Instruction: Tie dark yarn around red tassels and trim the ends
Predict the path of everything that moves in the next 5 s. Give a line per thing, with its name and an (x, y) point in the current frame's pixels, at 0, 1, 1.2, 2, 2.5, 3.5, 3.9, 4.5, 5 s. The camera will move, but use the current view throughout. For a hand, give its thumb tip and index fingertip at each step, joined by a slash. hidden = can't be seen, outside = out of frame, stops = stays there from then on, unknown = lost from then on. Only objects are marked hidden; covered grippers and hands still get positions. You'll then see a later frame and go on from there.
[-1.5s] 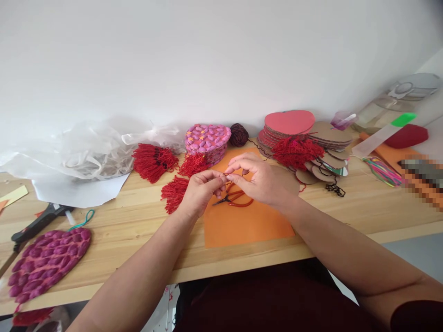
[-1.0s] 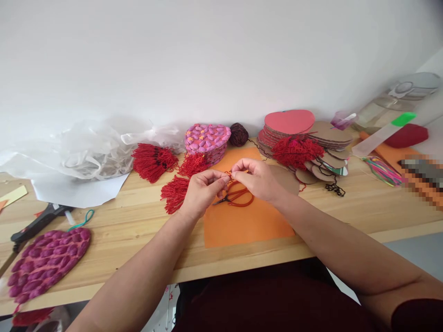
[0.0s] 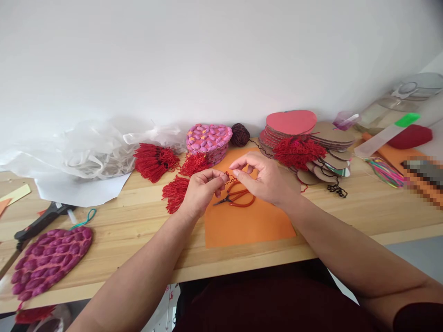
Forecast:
dark yarn strand: (258, 146) (260, 151) (262, 153) (273, 166) (274, 167) stops
left hand: (229, 178)/(226, 180) (221, 170)/(219, 175) (219, 174)/(219, 177) (226, 179)/(225, 183) (228, 177)/(225, 180) (233, 177)/(228, 180) (226, 171)/(223, 175) (227, 173)/(224, 177) (232, 177)/(226, 180)
right hand: (236, 171)/(233, 170) (232, 181)/(231, 183) (235, 183)/(234, 187) (227, 178)/(227, 174) (225, 175)/(225, 174) (228, 168)/(234, 174) (225, 172)/(228, 177) (226, 171)/(229, 171) (227, 170)/(233, 170)

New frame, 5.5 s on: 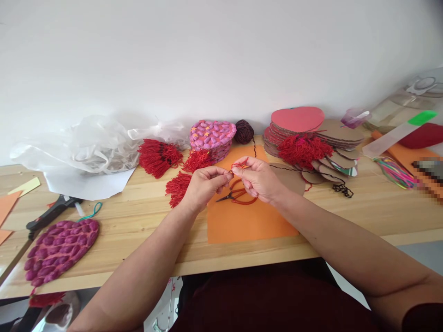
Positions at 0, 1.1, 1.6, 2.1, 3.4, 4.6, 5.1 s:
red tassel yarn piece: (233, 170) (230, 166) (233, 169) (230, 168) (231, 166) (228, 178) (235, 179)
left hand: (236, 176)/(231, 179) (230, 172)/(226, 175) (235, 175)/(230, 178) (232, 172)/(228, 176) (235, 174)/(231, 176) (225, 182)/(227, 187) (236, 186)/(232, 186)
right hand: (231, 168)/(237, 169) (232, 169)/(235, 169) (232, 170)/(237, 167) (233, 170)/(233, 171) (231, 166)/(236, 168) (234, 179)/(232, 183) (231, 173)/(234, 171)

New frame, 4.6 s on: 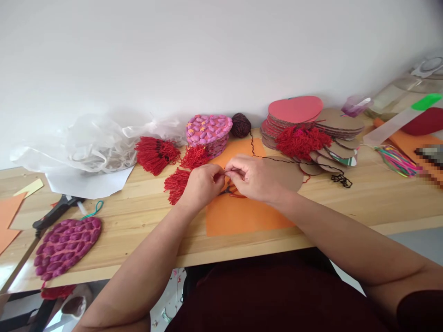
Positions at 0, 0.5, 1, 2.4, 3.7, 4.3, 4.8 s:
red tassel yarn piece: (225, 172) (231, 173) (226, 162) stops
dark yarn strand: (276, 160) (278, 161) (272, 164) (284, 164) (283, 162) (281, 164) (287, 165)
left hand: (222, 177)/(224, 181) (232, 180)/(229, 180) (221, 162)/(220, 164) (221, 165)/(217, 169) (224, 167)/(219, 170) stops
right hand: (230, 173)/(228, 177) (227, 167)/(230, 164) (226, 173)/(232, 169) (236, 163)/(237, 167) (232, 167)/(231, 169) (229, 169)/(228, 168) (230, 167)/(234, 166)

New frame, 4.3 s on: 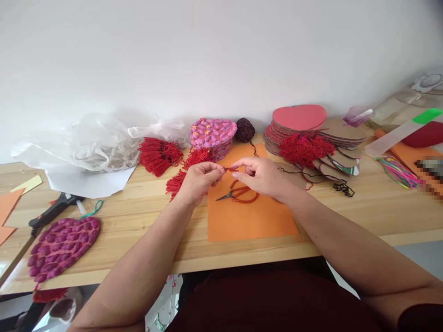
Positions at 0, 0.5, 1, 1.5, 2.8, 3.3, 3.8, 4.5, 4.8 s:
dark yarn strand: (286, 171) (292, 172) (304, 175) (299, 173) (288, 173) (284, 172) (285, 172) (278, 171) (277, 171)
left hand: (228, 171)/(223, 174) (230, 174)/(224, 177) (232, 180)/(228, 180) (226, 173)/(221, 177) (233, 172)/(226, 174) (227, 167)/(222, 170) (236, 171)/(229, 173) (229, 167)/(225, 170) (227, 165)/(224, 169)
right hand: (233, 173)/(232, 172) (235, 172)/(239, 171) (246, 169)/(241, 167) (238, 174)/(240, 172) (234, 171)/(235, 172) (232, 169)/(230, 170) (231, 169)/(232, 169) (225, 173)/(229, 174) (226, 170)/(229, 169)

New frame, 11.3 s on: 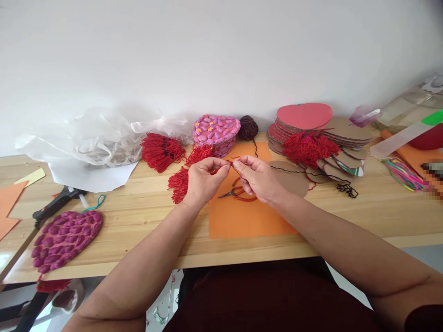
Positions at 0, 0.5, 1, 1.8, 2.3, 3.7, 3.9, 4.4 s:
red tassel yarn piece: (233, 161) (229, 168) (240, 173) (231, 166) (234, 169) (235, 166) (235, 166) (229, 164)
dark yarn strand: (282, 169) (284, 170) (286, 170) (282, 170) (292, 172) (285, 170) stops
left hand: (230, 166)/(229, 168) (223, 169)/(227, 171) (236, 173)/(234, 175) (230, 163)/(225, 165) (237, 169)/(229, 170) (236, 168)/(232, 170) (237, 168)/(232, 170) (232, 166)/(227, 168)
right hand: (233, 161)/(237, 168) (238, 175)/(237, 179) (235, 169)/(238, 170) (231, 177)/(231, 175) (237, 171)/(239, 172) (236, 168)/(238, 170) (235, 167)/(237, 169) (230, 170)/(231, 169)

